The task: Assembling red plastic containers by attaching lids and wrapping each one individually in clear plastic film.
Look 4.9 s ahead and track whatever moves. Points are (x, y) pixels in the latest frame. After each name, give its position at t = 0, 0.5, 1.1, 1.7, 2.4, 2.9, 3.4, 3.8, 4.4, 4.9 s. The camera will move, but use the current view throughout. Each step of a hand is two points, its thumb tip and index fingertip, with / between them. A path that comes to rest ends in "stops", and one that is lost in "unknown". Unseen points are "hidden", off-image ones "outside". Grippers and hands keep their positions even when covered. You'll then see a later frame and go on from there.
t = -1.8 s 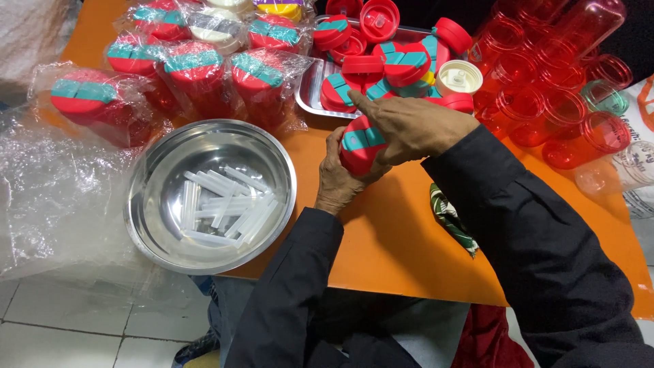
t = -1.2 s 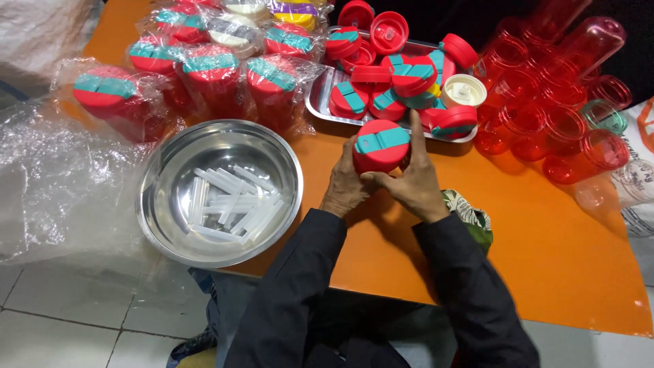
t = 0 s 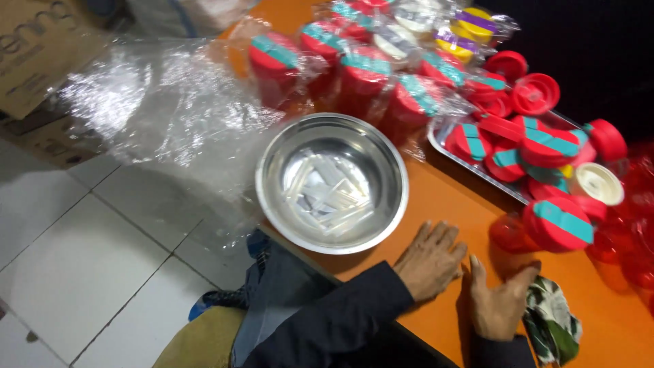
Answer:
clear plastic bag: hidden hidden (192, 124) (235, 123) (348, 126) (401, 171) (411, 198) (426, 297) (416, 286) (401, 291)
left hand: (459, 269)/(459, 248) (347, 272)/(351, 274) (232, 153)/(232, 148) (216, 137)/(224, 135) (275, 127)/(259, 114) (333, 170)/(328, 165) (337, 206)/(331, 177) (405, 254)/(404, 184) (432, 228)/(429, 218) (411, 257)/(423, 241)
right hand: (476, 260)/(524, 257) (348, 228)/(360, 198) (271, 182)/(284, 148) (297, 135)/(297, 117) (416, 160)/(408, 160) (489, 189)/(484, 188) (495, 195)/(489, 191) (477, 255)/(454, 244) (466, 246)/(452, 241) (442, 235)/(434, 234)

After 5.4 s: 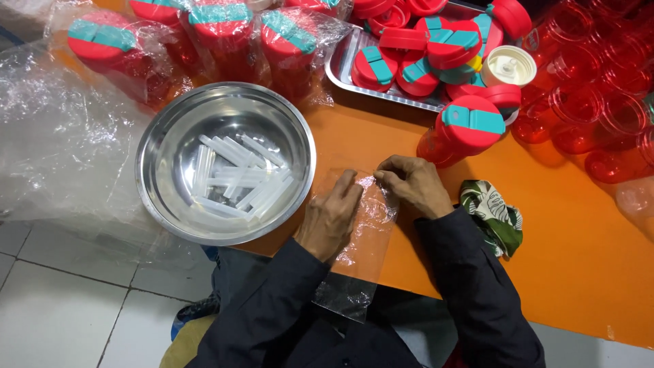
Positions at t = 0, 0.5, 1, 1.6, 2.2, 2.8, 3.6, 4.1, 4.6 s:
red container with red and teal lid: (460, 133) (460, 133) (452, 133) (452, 115) (407, 146) (414, 142) (416, 130) (404, 143) (395, 154)
clear plastic bag: (358, 243) (358, 241) (367, 235) (390, 219) (390, 231) (392, 219) (392, 182) (390, 174) (384, 177)
left hand: (355, 196)/(358, 195) (360, 200)/(359, 194) (376, 195)/(369, 195) (403, 175)/(392, 174) (416, 189)/(363, 129) (426, 187)/(383, 113) (425, 192)/(386, 115) (426, 198)/(377, 95) (414, 191)/(377, 113)
right hand: (377, 174)/(374, 172) (416, 186)/(426, 168) (444, 163)/(459, 91) (440, 128)/(488, 55) (395, 157)/(414, 108) (405, 158)/(433, 95) (402, 156)/(420, 72) (389, 180)/(400, 90) (378, 200)/(393, 103)

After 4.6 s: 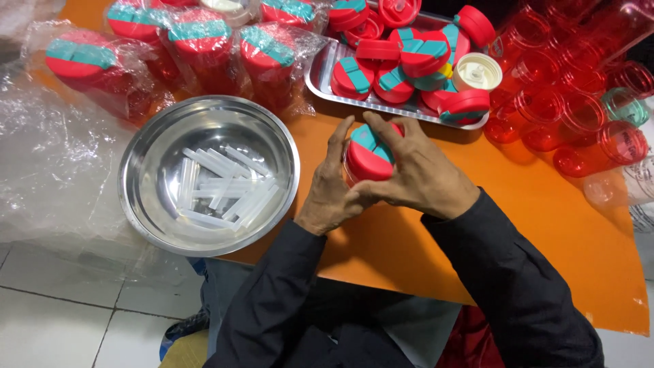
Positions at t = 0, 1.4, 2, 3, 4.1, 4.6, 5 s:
red container with red and teal lid: (369, 156) (359, 165) (365, 166) (375, 171) (372, 167) stops
clear plastic bag: (360, 179) (347, 187) (352, 187) (357, 187) (377, 177) stops
left hand: (388, 191)/(349, 118) (324, 140)/(319, 134) (339, 170)/(339, 170) (341, 159)/(342, 159) (389, 194)/(381, 162) (390, 192)/(379, 162) (388, 195)/(376, 164)
right hand: (355, 201)/(363, 108) (347, 178)/(376, 134) (348, 179)/(380, 128) (371, 190)/(382, 133) (391, 139)/(385, 131) (395, 137)/(390, 124) (399, 152)/(400, 154)

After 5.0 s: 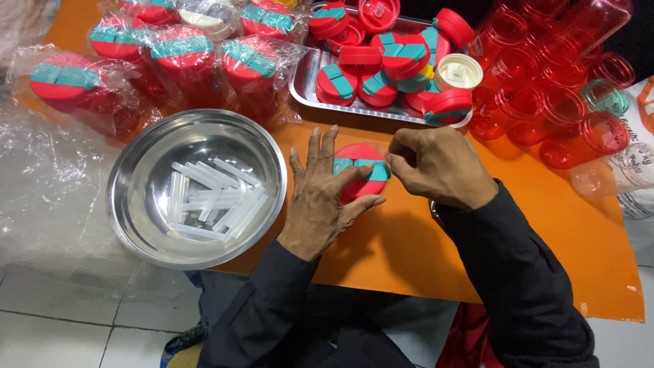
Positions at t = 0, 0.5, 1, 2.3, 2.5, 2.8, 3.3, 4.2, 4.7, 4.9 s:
red container with red and teal lid: (360, 175) (360, 180) (358, 182) (352, 174) (348, 177) (340, 184) (338, 180) stops
clear plastic bag: (366, 182) (360, 187) (357, 186) (355, 173) (350, 172) (342, 176) (338, 168) (346, 159) stops
left hand: (382, 200)/(368, 170) (333, 168)/(339, 153) (316, 165)/(332, 165) (351, 202)/(348, 165) (346, 187)/(350, 164) (338, 172)/(345, 156) (311, 152)/(328, 149) (315, 122)/(318, 98) (303, 125)/(317, 123) (305, 126)/(318, 120)
right hand: (391, 157)/(392, 159) (395, 157)/(395, 165) (402, 158)/(402, 167) (378, 142)/(383, 162) (355, 184)/(359, 160) (340, 204)/(335, 177) (342, 214)/(337, 175) (399, 135)/(395, 113) (403, 132)/(397, 126) (406, 129)/(398, 128)

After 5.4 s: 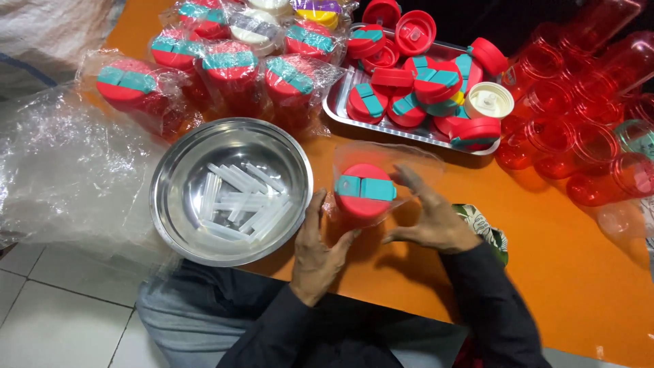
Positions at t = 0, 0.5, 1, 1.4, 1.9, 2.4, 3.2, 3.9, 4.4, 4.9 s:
red container with red and teal lid: (362, 195) (390, 182) (401, 174) (403, 174) (400, 177) (399, 178) (399, 186) stops
clear plastic bag: (376, 181) (403, 172) (407, 164) (412, 167) (410, 168) (407, 172) (408, 173) (402, 188) stops
left hand: (357, 231)/(322, 190) (383, 211)/(365, 180) (410, 205)/(385, 147) (414, 206)/(390, 144) (408, 206)/(390, 147) (408, 211)/(386, 148) (395, 171)/(389, 139) (390, 162)/(387, 163) (388, 172)/(368, 165) (380, 189)/(368, 183)
right hand: (381, 238)/(394, 162) (372, 207)/(387, 179) (378, 198)/(388, 166) (386, 211)/(405, 160) (386, 205)/(411, 156) (378, 208)/(408, 157) (432, 200)/(453, 157) (452, 186)/(451, 171) (436, 200)/(440, 197) (427, 209)/(451, 187)

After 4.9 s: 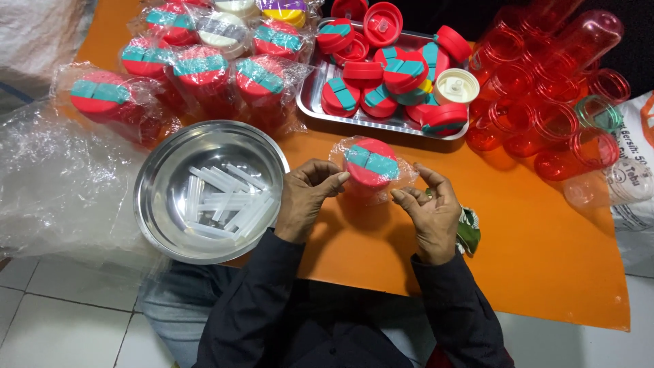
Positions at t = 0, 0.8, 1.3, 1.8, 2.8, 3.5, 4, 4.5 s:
clear plastic bag: (372, 171) (371, 170) (373, 172) (355, 170) (371, 172) (366, 176) (368, 173) (367, 170)
left hand: (350, 174)/(340, 169) (345, 182)/(330, 170) (346, 183)/(331, 168) (346, 179)/(330, 167) (359, 141)/(364, 140) (377, 197)/(362, 153) (369, 201)/(367, 155) (358, 201)/(362, 139)
right hand: (396, 191)/(419, 168) (386, 190)/(389, 189) (449, 167)/(463, 144) (347, 190)/(341, 138) (401, 171)/(417, 146) (363, 149)/(355, 143) (383, 141)/(376, 147) (391, 136)/(381, 144)

